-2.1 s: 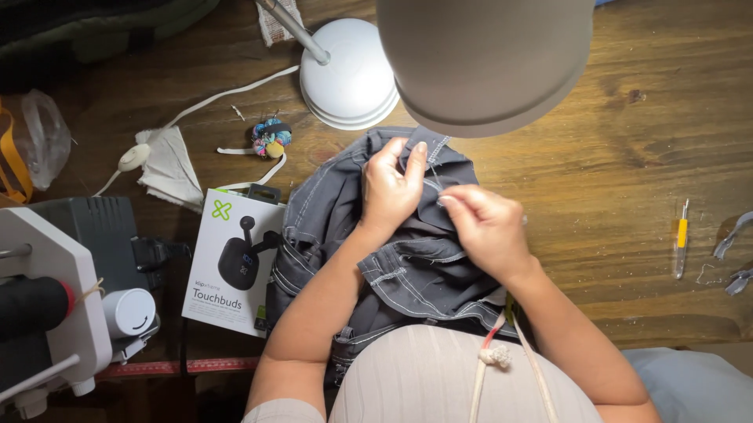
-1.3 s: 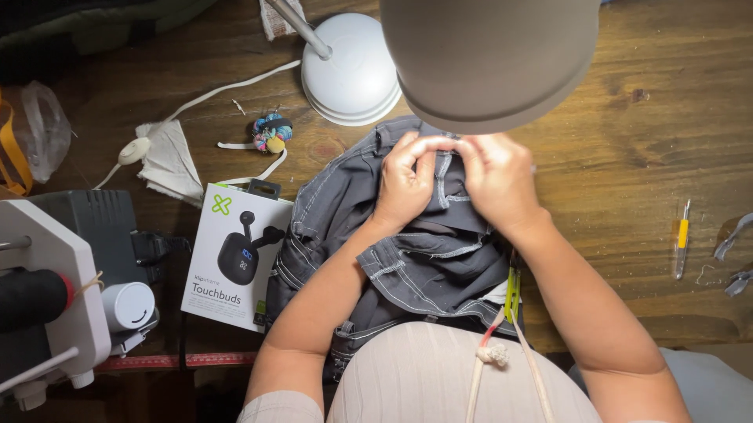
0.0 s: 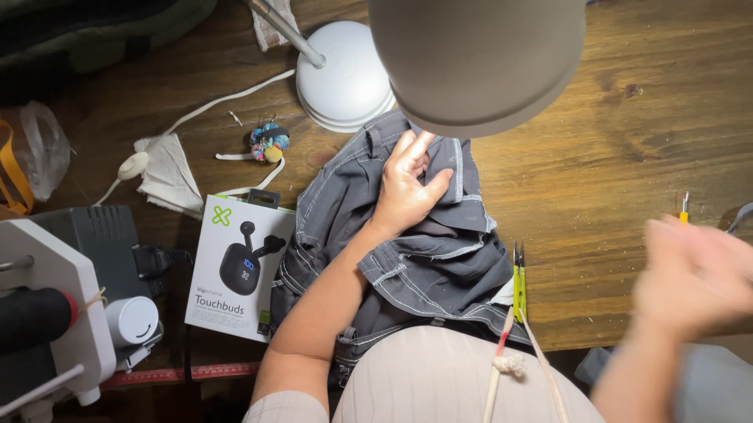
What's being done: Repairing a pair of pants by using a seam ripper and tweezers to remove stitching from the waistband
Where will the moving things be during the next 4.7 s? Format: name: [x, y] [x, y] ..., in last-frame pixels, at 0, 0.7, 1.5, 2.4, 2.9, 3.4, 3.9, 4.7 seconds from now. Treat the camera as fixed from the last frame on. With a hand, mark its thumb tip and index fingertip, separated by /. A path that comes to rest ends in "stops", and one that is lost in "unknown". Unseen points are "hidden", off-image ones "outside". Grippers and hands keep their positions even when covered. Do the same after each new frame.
left hand: [447, 172]/[435, 123] [441, 165]/[432, 129] [444, 168]/[431, 136] [443, 159]/[434, 141] [444, 163]/[438, 145] [444, 164]/[438, 145] [451, 168]/[426, 119] [459, 170]/[438, 124]
right hand: [657, 228]/[674, 225] [458, 158]/[461, 155] [493, 150]/[491, 155] [680, 255]/[700, 255] [458, 155]/[459, 152] [470, 155]/[465, 154] [676, 229]/[688, 226] [468, 168]/[469, 163]

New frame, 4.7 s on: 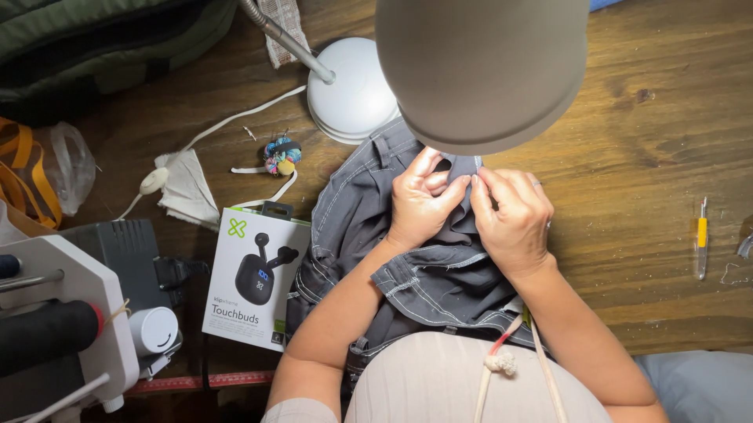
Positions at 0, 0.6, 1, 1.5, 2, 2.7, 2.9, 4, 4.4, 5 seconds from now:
loose white thread: hidden [480, 173] [497, 176] [689, 272] hidden hidden hidden hidden hidden hidden
left hand: [469, 179]/[447, 134] [464, 182]/[446, 141] [460, 180]/[440, 138] [420, 143]/[400, 114] [482, 164]/[441, 119] [499, 167]/[500, 169] [507, 172]/[488, 152] [477, 175]/[476, 157] [429, 148]/[428, 145] [420, 151]/[405, 143]
right hand: [478, 177]/[479, 172] [489, 176]/[485, 181] [505, 178]/[504, 181] [720, 282]/[714, 284] unknown

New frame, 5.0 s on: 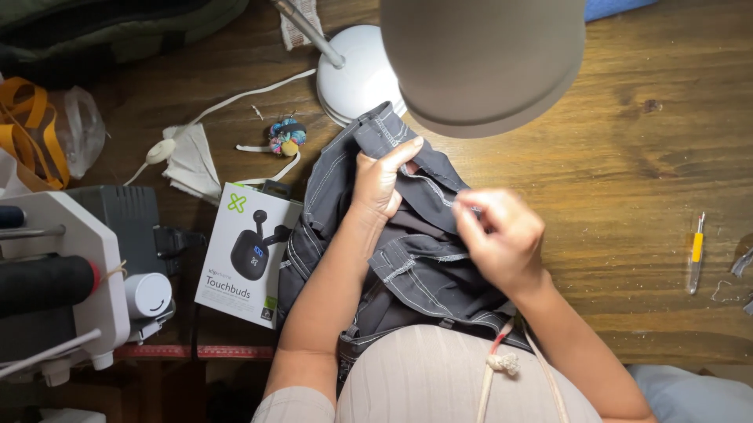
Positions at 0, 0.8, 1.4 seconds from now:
left hand: [421, 143]/[408, 134] [442, 105]/[449, 95] [474, 137]/[458, 90]
right hand: [452, 208]/[450, 204] [498, 171]/[509, 149] [503, 171]/[507, 166]

